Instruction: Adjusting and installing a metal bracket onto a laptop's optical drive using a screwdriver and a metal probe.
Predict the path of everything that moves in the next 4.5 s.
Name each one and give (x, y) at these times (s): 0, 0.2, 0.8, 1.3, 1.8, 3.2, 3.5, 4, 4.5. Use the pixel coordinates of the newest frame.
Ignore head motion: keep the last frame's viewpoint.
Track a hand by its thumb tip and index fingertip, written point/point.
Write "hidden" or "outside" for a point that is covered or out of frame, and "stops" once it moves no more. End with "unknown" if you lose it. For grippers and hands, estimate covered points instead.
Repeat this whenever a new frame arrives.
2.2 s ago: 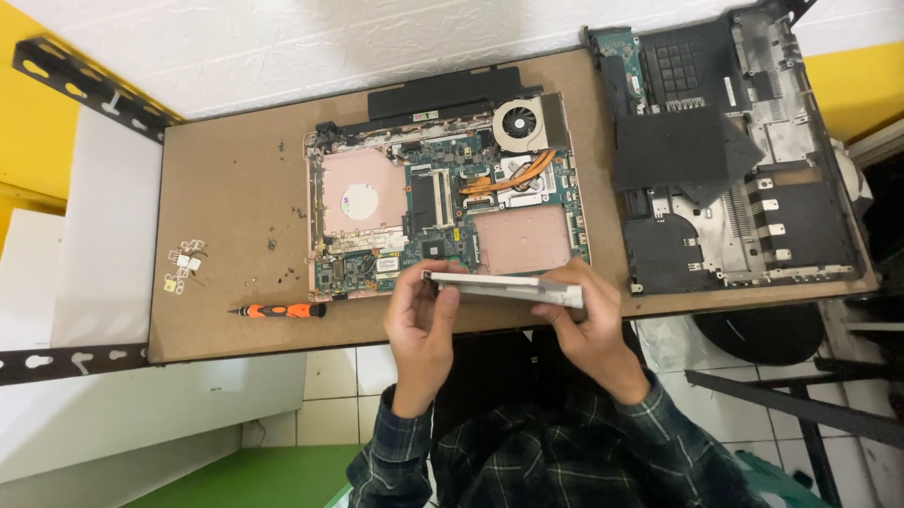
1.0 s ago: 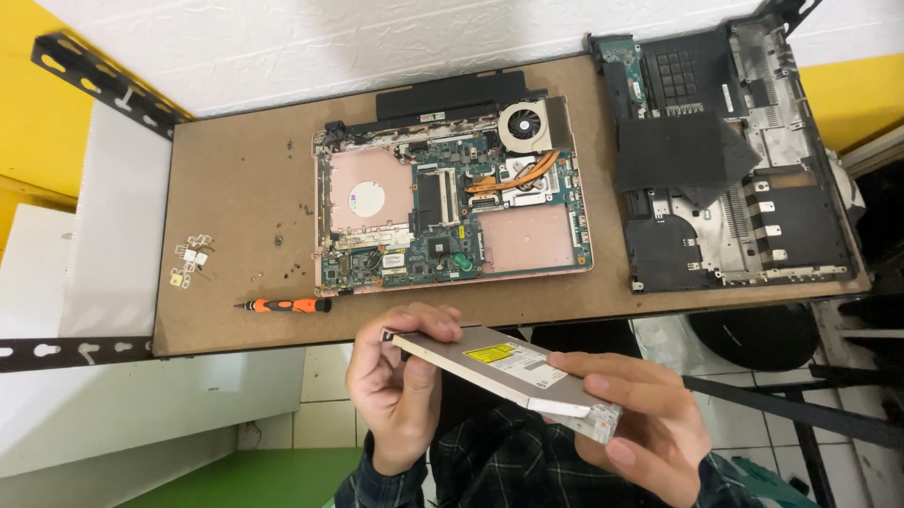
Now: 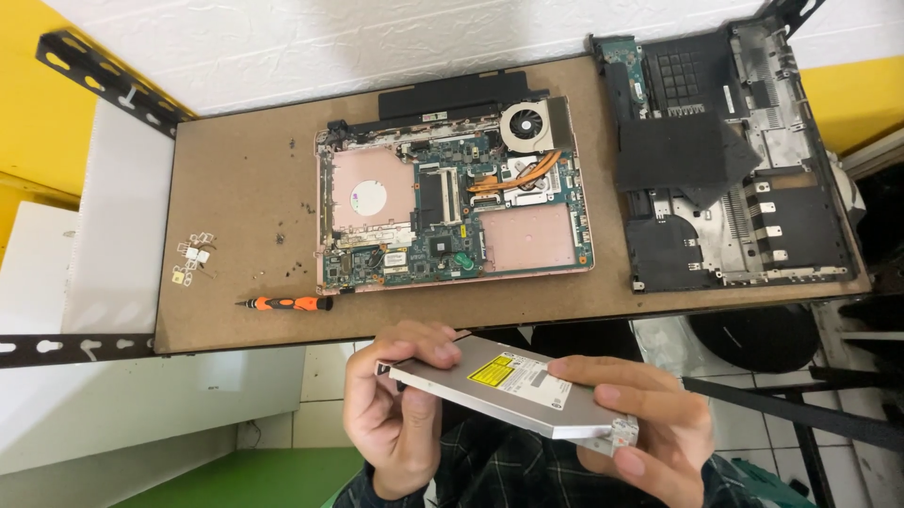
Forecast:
silver optical drive with metal bracket: (506, 385) (508, 386) (509, 381) (502, 397) (505, 399) (500, 395) (502, 391) (512, 321) (523, 271)
left hand: (417, 388)/(411, 352) (419, 391)/(413, 358) (467, 393)/(420, 362) (454, 418)/(400, 384) (459, 425)/(408, 391) (476, 414)/(407, 406) (463, 417)/(409, 401) (482, 323)/(442, 304) (492, 281)/(455, 252)
right hand: (580, 427)/(621, 452) (580, 423)/(626, 451) (575, 425)/(602, 351) (627, 437)/(574, 348) (647, 448)/(589, 345) (624, 427)/(584, 337) (616, 419)/(584, 332) (599, 320)/(572, 266) (604, 269)/(577, 213)

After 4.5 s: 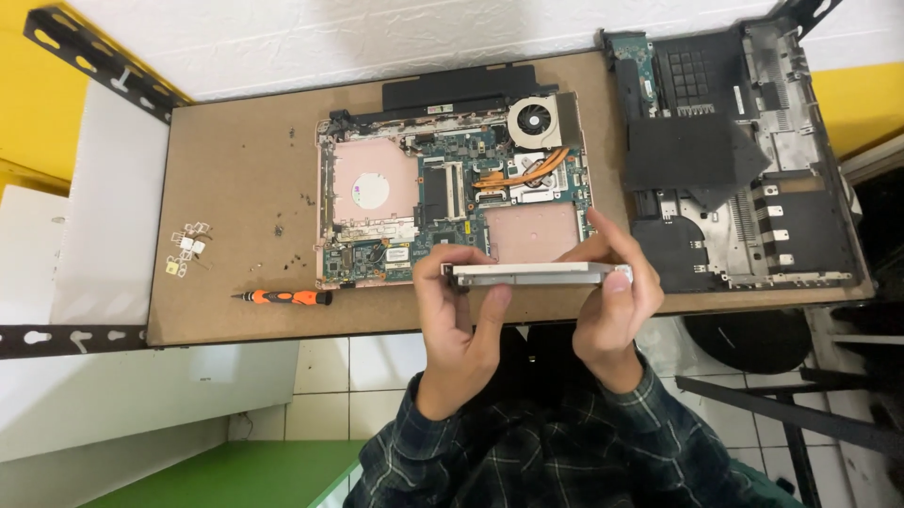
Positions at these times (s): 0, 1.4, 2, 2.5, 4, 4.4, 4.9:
silver optical drive with metal bracket: (534, 274) (519, 254) (519, 253) (517, 252) (546, 228) (562, 233) (566, 233)
left hand: (503, 283)/(465, 252) (491, 266)/(450, 233) (490, 263)/(449, 232) (492, 260)/(448, 229) (514, 235)/(492, 206) (526, 242)/(508, 212) (539, 239)/(520, 211)
right hand: (617, 273)/(590, 214) (608, 257)/(574, 201) (609, 262)/(572, 199) (603, 251)/(572, 198) (619, 224)/(593, 176) (636, 231)/(610, 185) (637, 231)/(612, 185)

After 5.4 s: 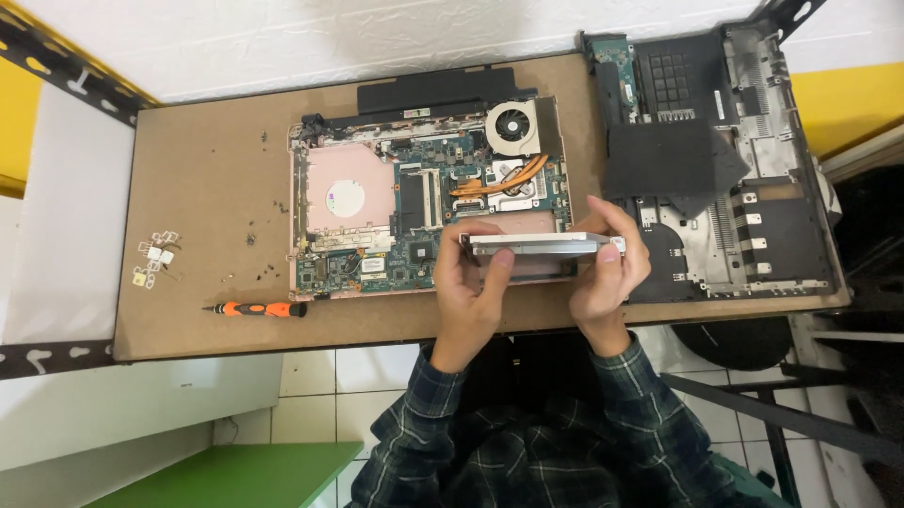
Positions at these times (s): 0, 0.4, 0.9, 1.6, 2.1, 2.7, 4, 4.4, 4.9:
right hand: (614, 249)/(588, 203) (606, 251)/(588, 205) (615, 252)/(585, 203) (581, 249)/(597, 193) (566, 251)/(601, 195) (563, 255)/(595, 202) (566, 254)/(598, 200) (567, 261)/(601, 195) (561, 251)/(601, 195)

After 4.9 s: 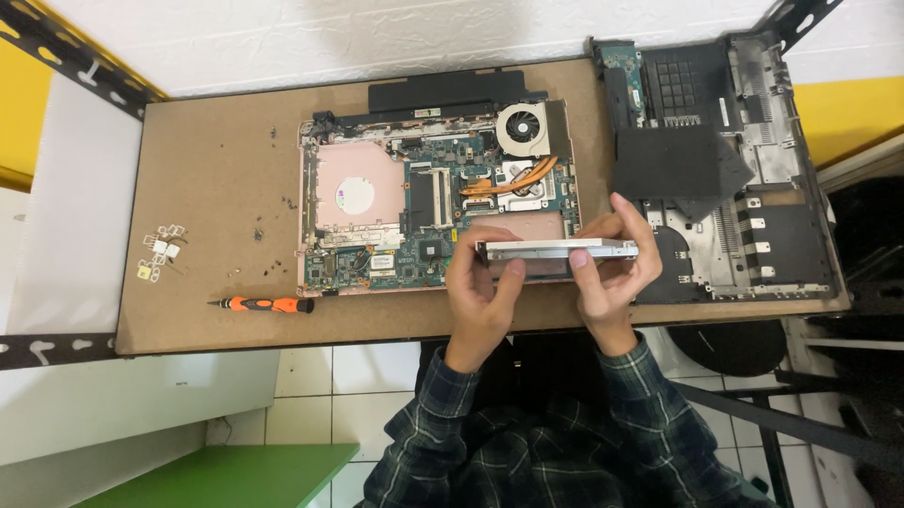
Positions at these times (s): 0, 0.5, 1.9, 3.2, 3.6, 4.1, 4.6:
left hand: (518, 256)/(508, 241) (511, 253)/(506, 240) (511, 254)/(508, 239) (511, 254)/(509, 242) (511, 254)/(508, 239) (509, 251)/(507, 238) (469, 276)/(435, 226)
right hand: (574, 249)/(615, 194) (569, 244)/(609, 196) (570, 246)/(608, 194) (567, 247)/(609, 193) (565, 247)/(609, 192) (568, 249)/(620, 182) (568, 240)/(604, 214)

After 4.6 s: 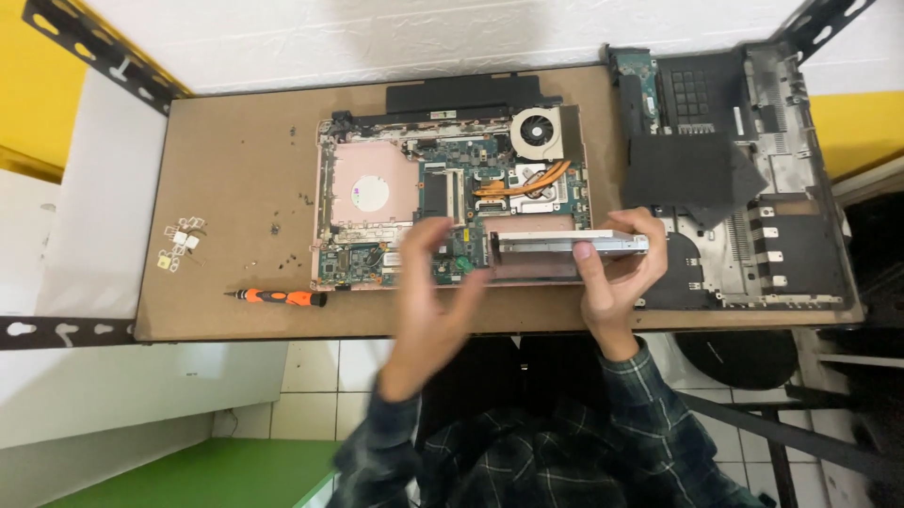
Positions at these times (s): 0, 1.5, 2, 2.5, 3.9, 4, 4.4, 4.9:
orange and black screwdriver: (278, 296) (278, 296) (278, 296) (278, 296) (272, 296) (248, 303) (407, 331) (418, 335)
left hand: (482, 271)/(450, 222) (242, 268)/(242, 259) (488, 306)/(485, 297) (475, 304)/(480, 298) (270, 302)/(271, 290) (241, 319)/(249, 300) (409, 341)/(401, 329) (423, 341)/(412, 329)

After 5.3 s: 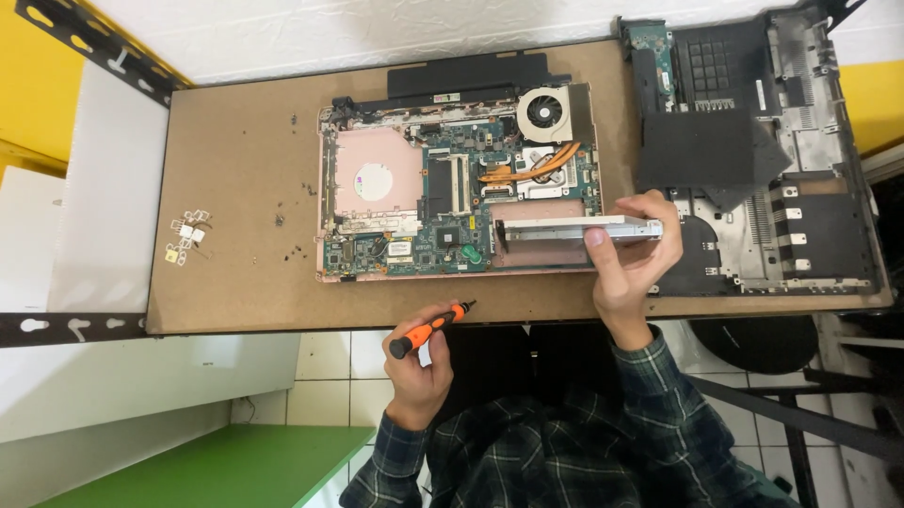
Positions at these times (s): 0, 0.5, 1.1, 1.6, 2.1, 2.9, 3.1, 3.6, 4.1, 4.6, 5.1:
orange and black screwdriver: (429, 327) (408, 270) (452, 243) (461, 248) (462, 249) (467, 251) (467, 254) (466, 260) (460, 259) (467, 268) (470, 275)
left hand: (438, 331)/(429, 317) (396, 283)/(382, 268) (437, 261)/(414, 248) (455, 256)/(428, 244) (460, 254)/(428, 242) (472, 254)/(439, 243) (470, 256)/(437, 245) (473, 265)/(442, 253) (462, 264)/(432, 255) (469, 275)/(436, 268) (477, 281)/(442, 273)

